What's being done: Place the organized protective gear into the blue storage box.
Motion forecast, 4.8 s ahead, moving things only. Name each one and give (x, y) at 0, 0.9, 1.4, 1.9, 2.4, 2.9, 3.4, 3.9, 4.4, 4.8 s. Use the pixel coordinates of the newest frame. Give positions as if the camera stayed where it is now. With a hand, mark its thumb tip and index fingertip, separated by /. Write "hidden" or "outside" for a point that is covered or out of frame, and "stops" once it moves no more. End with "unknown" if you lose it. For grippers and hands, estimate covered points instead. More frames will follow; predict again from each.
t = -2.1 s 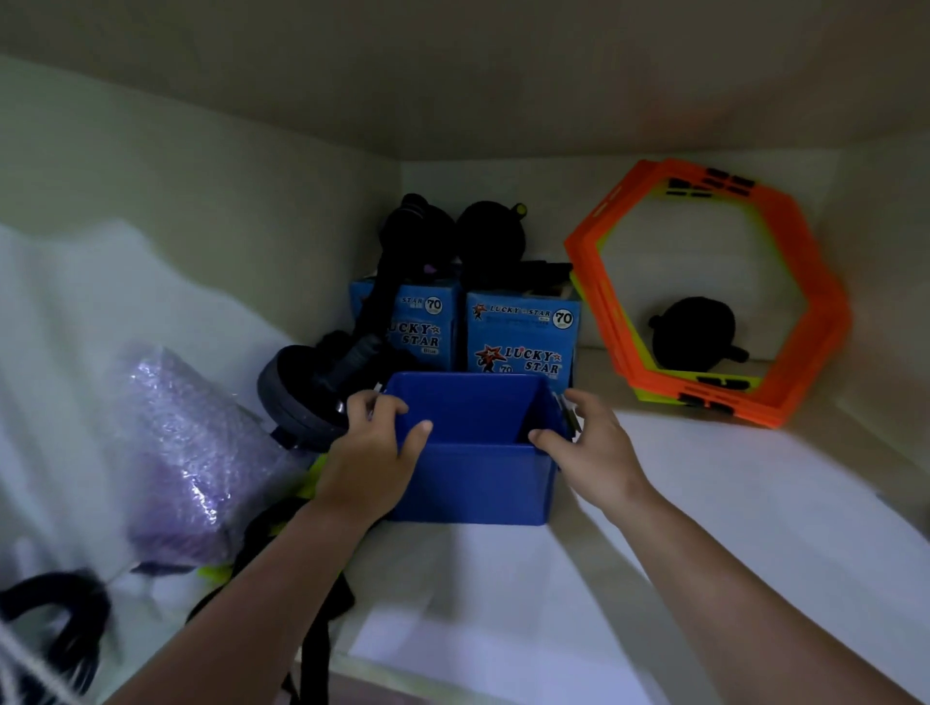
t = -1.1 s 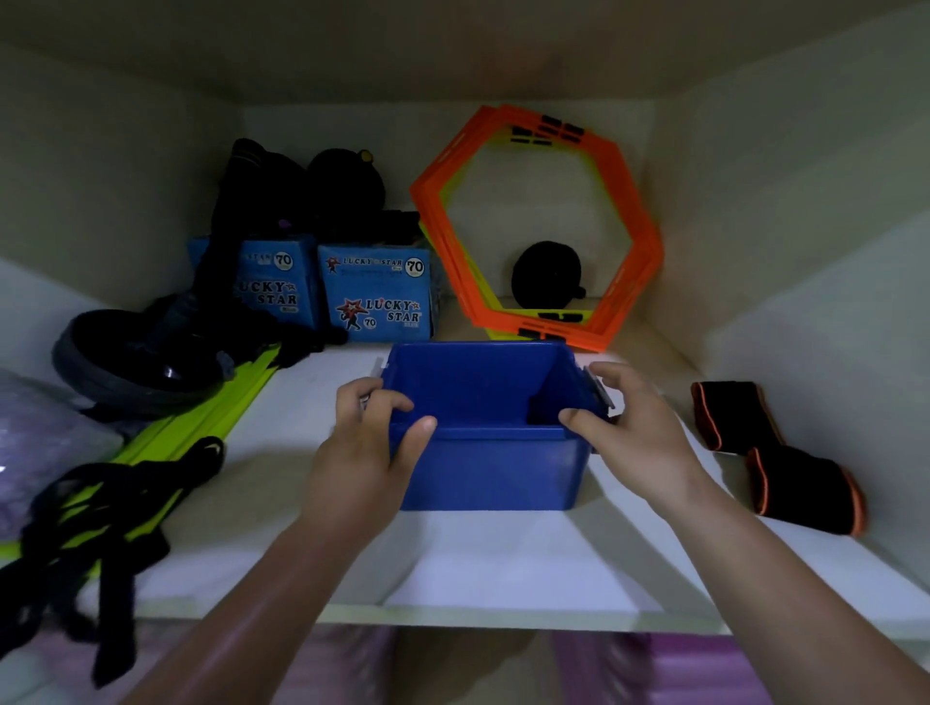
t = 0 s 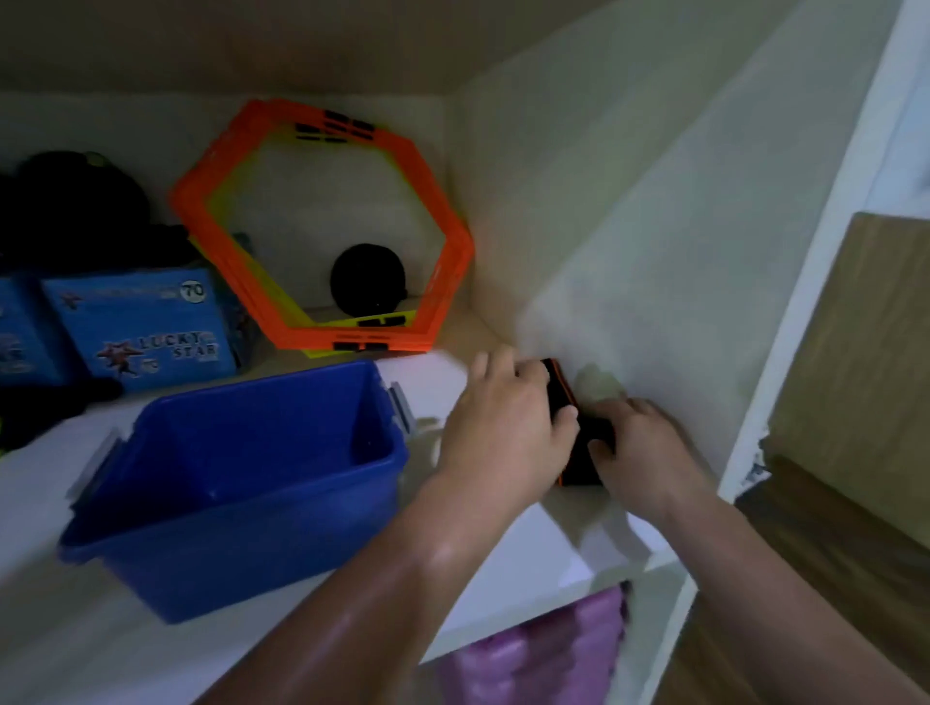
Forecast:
blue storage box: (247, 494) (247, 494) (247, 494) (282, 488) (276, 453) (272, 458) (274, 476) (293, 487) (276, 477) (276, 477)
black wrap with orange trim: (586, 451) (574, 435) (396, 344) (238, 398) (228, 439) (241, 520) (234, 514) stops
left hand: (568, 405)/(535, 380) (563, 418)/(566, 418) (366, 290)/(384, 321) (144, 457)/(125, 461) (126, 450)/(118, 413) (112, 474)/(80, 419) (125, 459)/(121, 437) (134, 442)/(138, 471) (354, 320)/(342, 319) (533, 343)/(514, 319)
right hand: (595, 447)/(594, 412) (591, 424)/(585, 423) (425, 339)/(416, 329) (271, 387)/(272, 376) (255, 421)/(248, 409) (267, 497)/(264, 491) (246, 449)/(268, 454) (251, 430)/(268, 441) (384, 331)/(387, 329) (556, 351)/(549, 339)

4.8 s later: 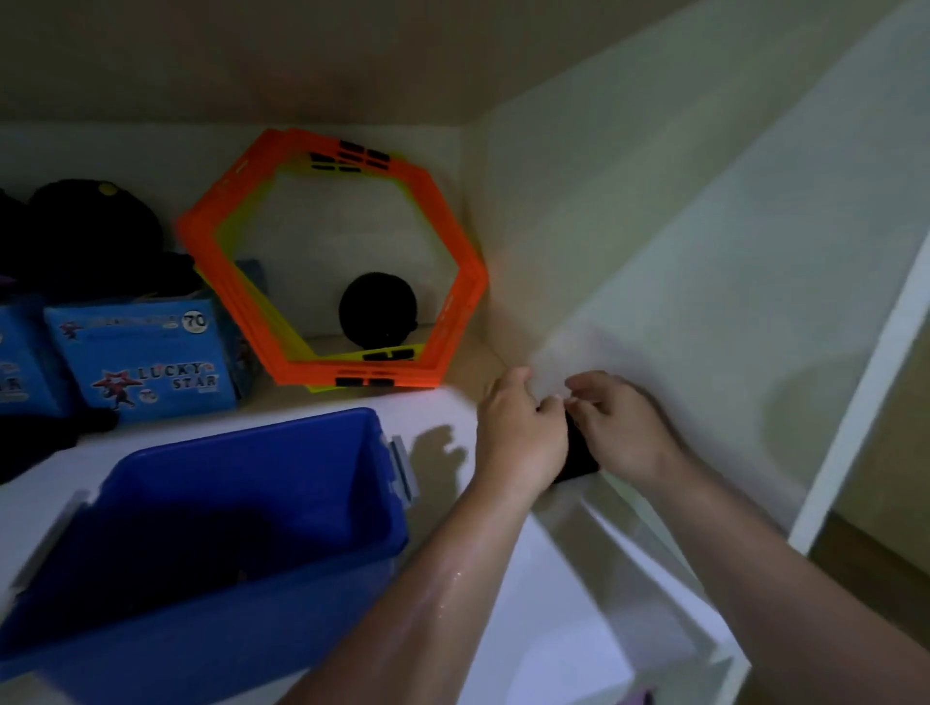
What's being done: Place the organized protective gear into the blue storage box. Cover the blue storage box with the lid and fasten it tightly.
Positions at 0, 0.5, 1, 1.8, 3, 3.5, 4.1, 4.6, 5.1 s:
blue storage box: (211, 560) (211, 560) (211, 560) (211, 560) (194, 544) (175, 555) (221, 525) (232, 596) (195, 526)
black wrap with orange trim: (575, 448) (551, 437) (542, 419) (302, 404) (316, 533) (291, 550) (305, 538) stops
left hand: (547, 397)/(527, 368) (541, 428)/(526, 433) (525, 404)/(531, 406) (138, 411)/(151, 393) (57, 521)/(18, 464) (60, 516)/(25, 457) (118, 468)/(93, 434) (142, 505)/(136, 480) (147, 443)/(124, 407)
right hand: (573, 404)/(565, 389) (570, 450)/(574, 415) (566, 421)/(557, 402) (325, 383)/(305, 373) (329, 503)/(346, 453) (289, 501)/(300, 409) (384, 459)/(427, 419) (407, 483)/(450, 441) (378, 424)/(404, 406)

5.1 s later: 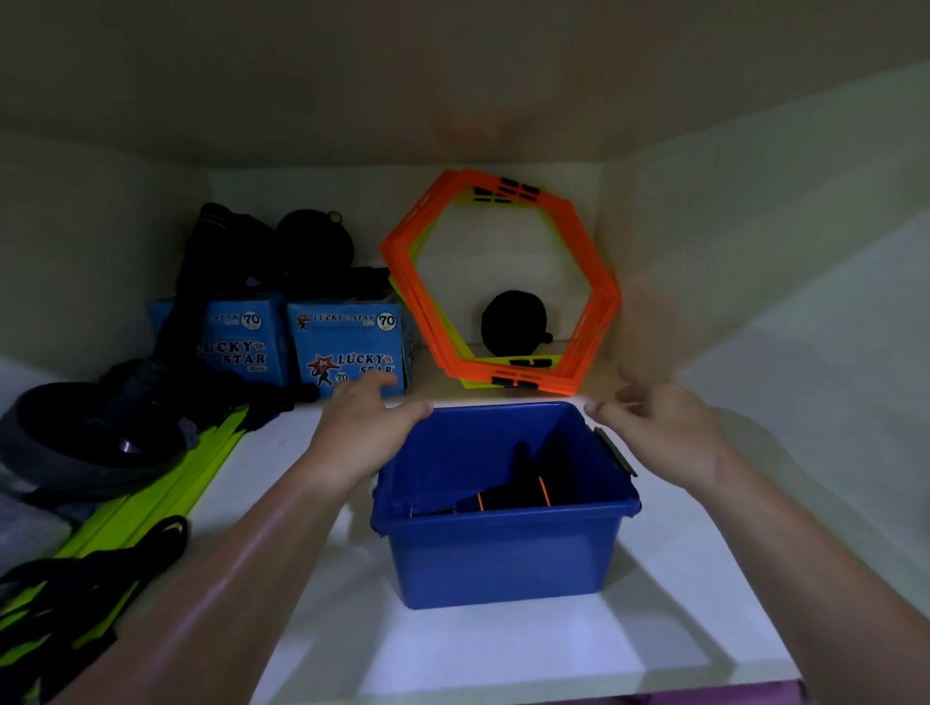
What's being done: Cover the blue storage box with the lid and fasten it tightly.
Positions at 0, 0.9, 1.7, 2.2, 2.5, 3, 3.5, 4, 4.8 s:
blue lid with handle: hidden hidden hidden hidden hidden hidden hidden (653, 289) (519, 464)
left hand: (427, 396)/(398, 372) outside outside outside outside outside outside (438, 497)/(375, 481) (417, 521)/(391, 508)
right hand: (591, 400)/(602, 392) outside outside outside outside outside (928, 25)/outside (713, 466)/(766, 461) (588, 506)/(623, 491)

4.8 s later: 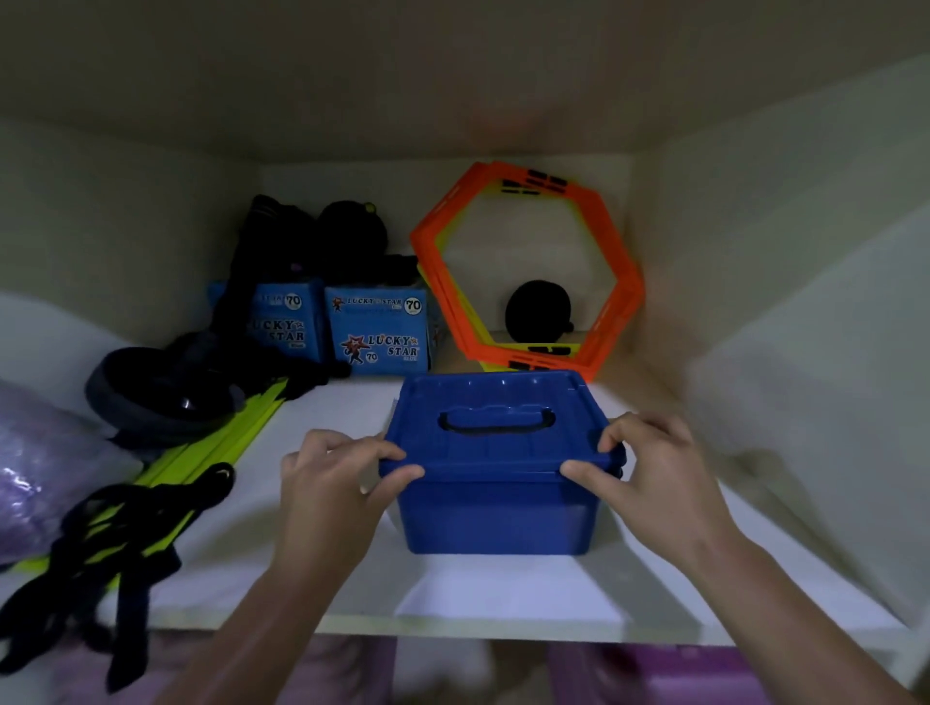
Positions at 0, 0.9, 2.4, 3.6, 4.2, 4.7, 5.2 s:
left hand: (415, 470)/(397, 460) (352, 409)/(369, 423) (409, 407)/(417, 416) (410, 410)/(428, 426) (413, 409)/(426, 423) (455, 381)/(436, 362) (600, 438)/(576, 396)
right hand: (569, 470)/(604, 459) (476, 443)/(481, 400) (423, 451)/(430, 401) (421, 452)/(431, 400) (421, 449)/(433, 399) (565, 374)/(564, 370) (603, 416)/(578, 429)

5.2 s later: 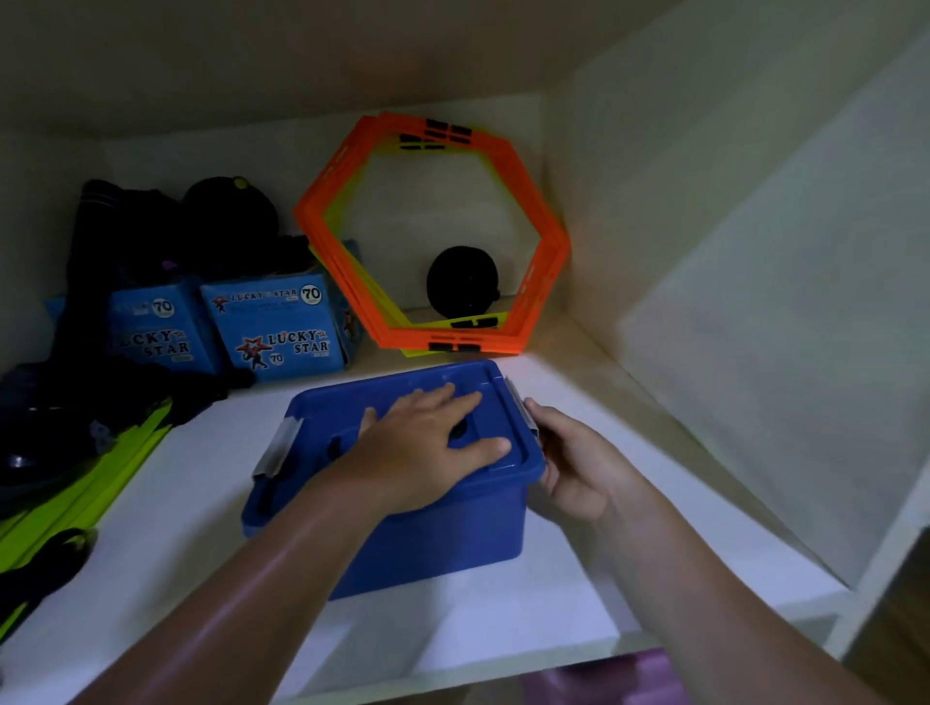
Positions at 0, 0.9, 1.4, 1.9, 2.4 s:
blue storage box: (414, 520) (414, 520) (416, 511) (356, 484) (259, 438)
blue lid with handle: (395, 440) (398, 433) (390, 439) (321, 416) (220, 382)
left hand: (506, 437)/(482, 385) (467, 420)/(442, 395) (324, 502)/(267, 478) (263, 464)/(225, 440) (156, 416)/(149, 399)
right hand: (515, 405)/(494, 419) (481, 390)/(504, 362) (474, 480)/(478, 415) (405, 451)/(410, 407) (275, 407)/(311, 353)

